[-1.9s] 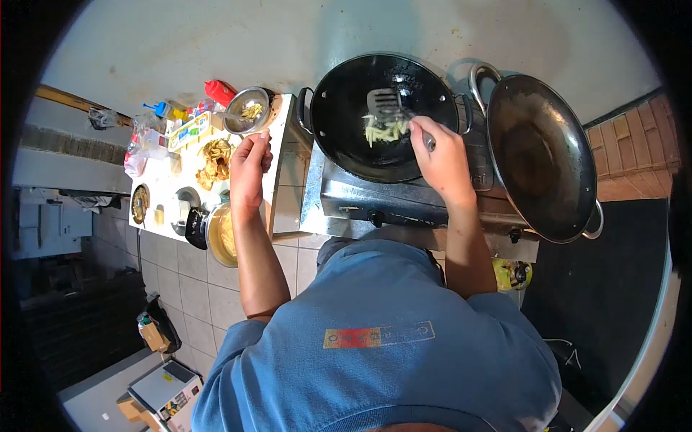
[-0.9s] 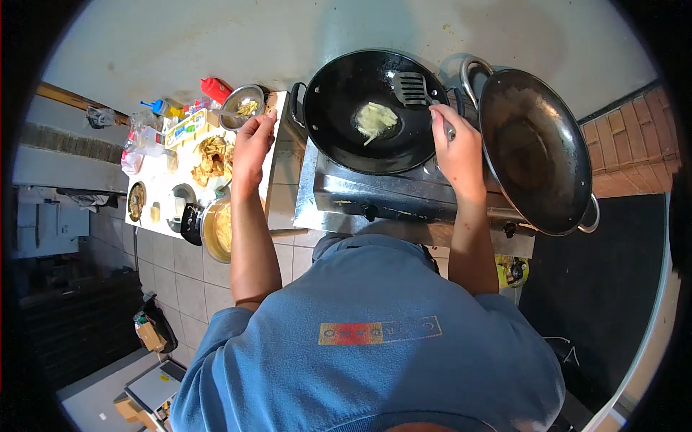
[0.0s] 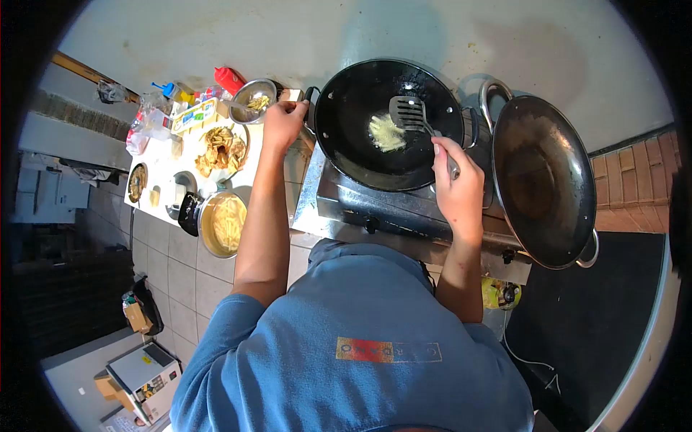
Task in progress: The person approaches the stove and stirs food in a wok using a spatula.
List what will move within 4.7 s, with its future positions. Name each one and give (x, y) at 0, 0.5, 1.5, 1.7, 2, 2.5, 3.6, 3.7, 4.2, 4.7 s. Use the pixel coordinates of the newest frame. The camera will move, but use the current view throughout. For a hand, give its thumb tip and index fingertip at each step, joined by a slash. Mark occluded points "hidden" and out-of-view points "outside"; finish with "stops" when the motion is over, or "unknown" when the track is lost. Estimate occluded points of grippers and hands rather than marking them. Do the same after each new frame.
slotted metal spatula: (426, 126) (419, 128) (439, 121) (429, 127) (414, 145) (415, 131) (416, 145) (427, 138) (404, 139) (432, 129)
left hand: (305, 99)/(299, 107) (303, 103)/(298, 113) (291, 114)/(290, 120) (288, 113)/(288, 119) (288, 114)/(287, 122) (289, 118)/(289, 125) (284, 125)/(286, 132) (279, 126)/(282, 132) (287, 124)/(287, 129) (290, 121)/(291, 125)
right hand: (439, 149)/(439, 142) (426, 146)/(426, 141) (465, 135)/(461, 124) (479, 138)/(463, 135) (465, 147)/(452, 146) (427, 131)/(425, 133) (434, 139)/(433, 139) (438, 137)/(438, 138) (418, 144)/(418, 143) (453, 143)/(449, 141)

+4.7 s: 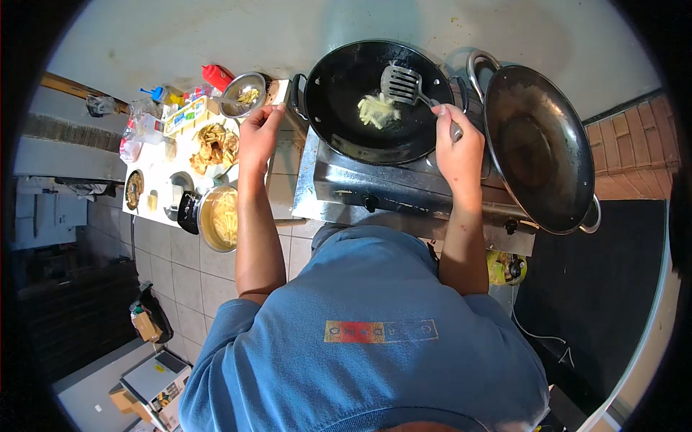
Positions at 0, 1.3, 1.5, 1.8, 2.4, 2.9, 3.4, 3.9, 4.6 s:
slotted metal spatula: (422, 97) (418, 111) (423, 94) (422, 93) (400, 103) (405, 95) (387, 93) (400, 91) (398, 86)
left hand: (280, 104)/(282, 109) (289, 99)/(291, 105) (284, 100)/(286, 108) (281, 104)/(284, 109) (270, 109)/(274, 115) (270, 120)/(273, 125) (265, 125)/(269, 130) stops
right hand: (444, 109)/(440, 108) (428, 114)/(428, 106) (445, 103)/(447, 88) (467, 101)/(458, 99) (419, 85)/(422, 102) (409, 82)/(420, 99) (398, 93)/(406, 102) (407, 88)/(416, 101) (407, 83)/(413, 92)

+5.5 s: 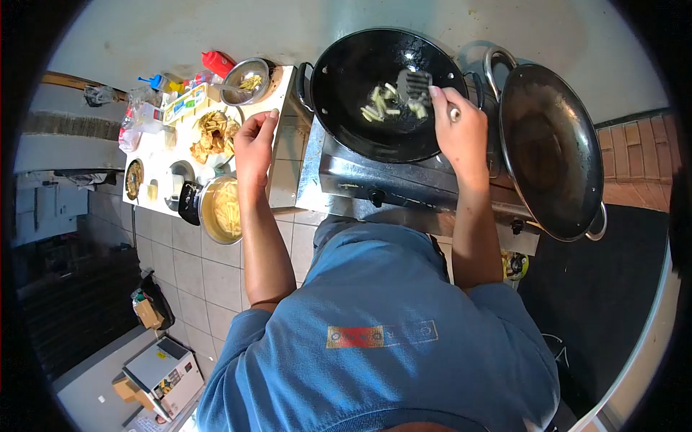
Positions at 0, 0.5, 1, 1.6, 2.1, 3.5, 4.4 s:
slotted metal spatula: (427, 95) (410, 99) (423, 98) (419, 105) (423, 91) (421, 91) (408, 93)
left hand: (275, 111)/(278, 115) (288, 108)/(290, 112) (283, 108)/(285, 112) (290, 100)/(293, 106) (281, 102)/(283, 106) (275, 104)/(280, 110) (278, 108)/(281, 112)
right hand: (432, 90)/(436, 97) (423, 96)/(427, 99) (431, 91)/(432, 100) (432, 95)/(433, 104) (430, 88)/(433, 91) (426, 95)/(429, 96) (415, 97)/(418, 102)

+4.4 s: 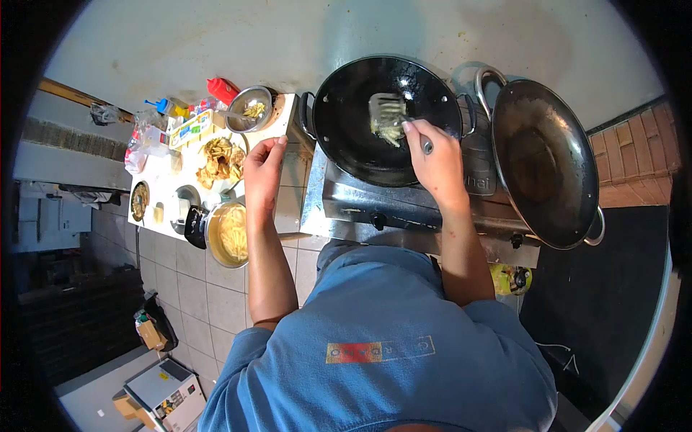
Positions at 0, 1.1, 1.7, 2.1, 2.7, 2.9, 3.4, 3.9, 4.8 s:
slotted metal spatula: (403, 120) (401, 118) (411, 129) (411, 132) (445, 124) (448, 124) (416, 118) (413, 111) (455, 130)
pile of pale vegetable strips: (387, 126) (373, 124) (385, 127) stops
left hand: (284, 137)/(286, 141) (285, 109)/(287, 115) (302, 100)/(301, 109) (298, 98)/(293, 109) (295, 101)/(297, 121) (302, 119)/(308, 141) (283, 123)/(291, 136) (287, 119)/(292, 129) (316, 152)/(319, 162)
right hand: (410, 123)/(414, 127) (410, 128)/(415, 129) (408, 152)/(416, 153) (404, 159)/(411, 156) (451, 153)/(453, 146) (453, 153)/(453, 145) (427, 137)/(426, 130) (422, 130)/(420, 124) (465, 160)/(463, 151)

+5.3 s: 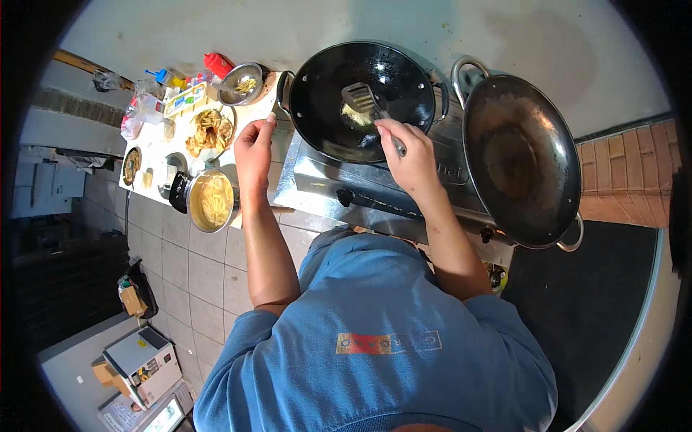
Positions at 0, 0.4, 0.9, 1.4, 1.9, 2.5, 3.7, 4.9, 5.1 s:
slotted metal spatula: (377, 111) (380, 99) (377, 102) (361, 102) (366, 97) (352, 102) (371, 105) (380, 121) (381, 121)
left hand: (272, 115)/(276, 125) (258, 110)/(262, 119) (260, 98)/(265, 108) (274, 88)/(277, 94) (275, 85)/(277, 90) (273, 86)/(276, 90) (276, 85)/(278, 89) (275, 169)/(277, 177) (299, 215)/(301, 219)
right hand: (384, 131)/(383, 123) (387, 111)/(386, 105) (385, 118)/(385, 112) (372, 121)/(371, 116) (377, 117)/(376, 113) (365, 113)/(367, 110) (379, 110)/(381, 107) (385, 139)/(384, 129) (392, 146)/(391, 139)

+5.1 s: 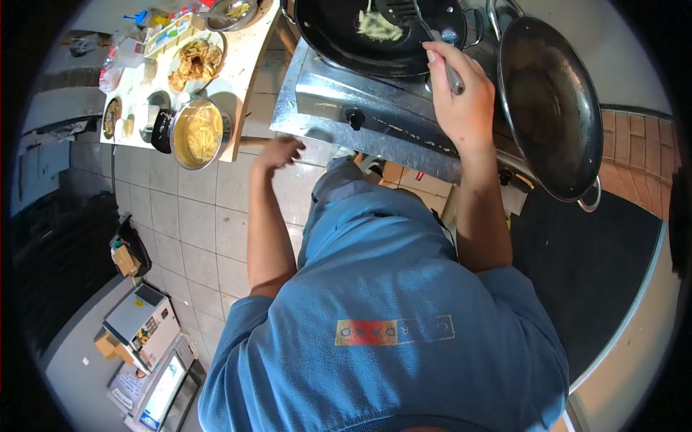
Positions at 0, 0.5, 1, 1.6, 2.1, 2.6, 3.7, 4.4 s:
slotted metal spatula: (422, 23) (440, 27) (430, 10) outside (407, 3) (396, 7) (406, 13) outside
pile of pale vegetable strips: (378, 26) (378, 26) (378, 26) (378, 26) (373, 22) (374, 23) (364, 13) (364, 7)
left hand: (299, 140)/(302, 146) (331, 170)/(327, 178) (296, 158)/(294, 174) (254, 11)/(253, 14) outside outside stops
right hand: (433, 53)/(432, 44) (455, 61)/(452, 49) (441, 33)/(439, 26) outside (427, 17)/(428, 13) (407, 20)/(406, 17) (413, 15)/(416, 16) outside

